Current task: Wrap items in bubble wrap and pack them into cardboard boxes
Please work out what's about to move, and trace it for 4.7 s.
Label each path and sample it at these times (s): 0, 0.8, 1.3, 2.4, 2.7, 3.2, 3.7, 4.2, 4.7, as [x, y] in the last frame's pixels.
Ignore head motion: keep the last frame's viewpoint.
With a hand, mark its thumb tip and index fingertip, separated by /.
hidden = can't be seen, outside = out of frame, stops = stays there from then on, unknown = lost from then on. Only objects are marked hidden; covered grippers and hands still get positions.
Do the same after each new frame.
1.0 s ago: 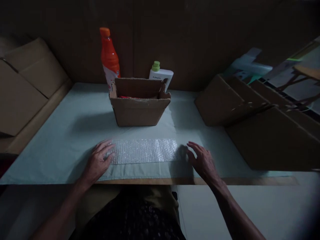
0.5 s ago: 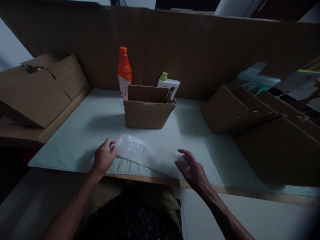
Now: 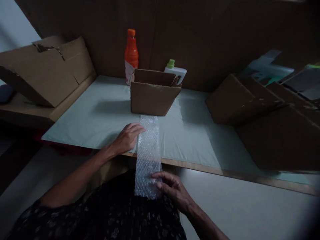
bubble wrap strip: [149, 157] [147, 140] [147, 141] [149, 131] [147, 135] [146, 135] [154, 148] [161, 142] [182, 82]
left hand: [134, 137]/[147, 131] [141, 146]/[140, 135] [135, 150]/[138, 143] [145, 138]/[145, 129] [140, 139]/[142, 132] [136, 139]/[129, 129] [152, 153]/[146, 132] [141, 95]/[143, 86] [139, 104]/[141, 101]
right hand: [156, 183]/[151, 178] [154, 162]/[150, 154] [154, 152]/[151, 147] [154, 143]/[152, 137] [154, 142]/[153, 135] [148, 136]/[145, 133] [152, 147]/[149, 142] [166, 138]/[165, 138] [185, 80]/[191, 75]

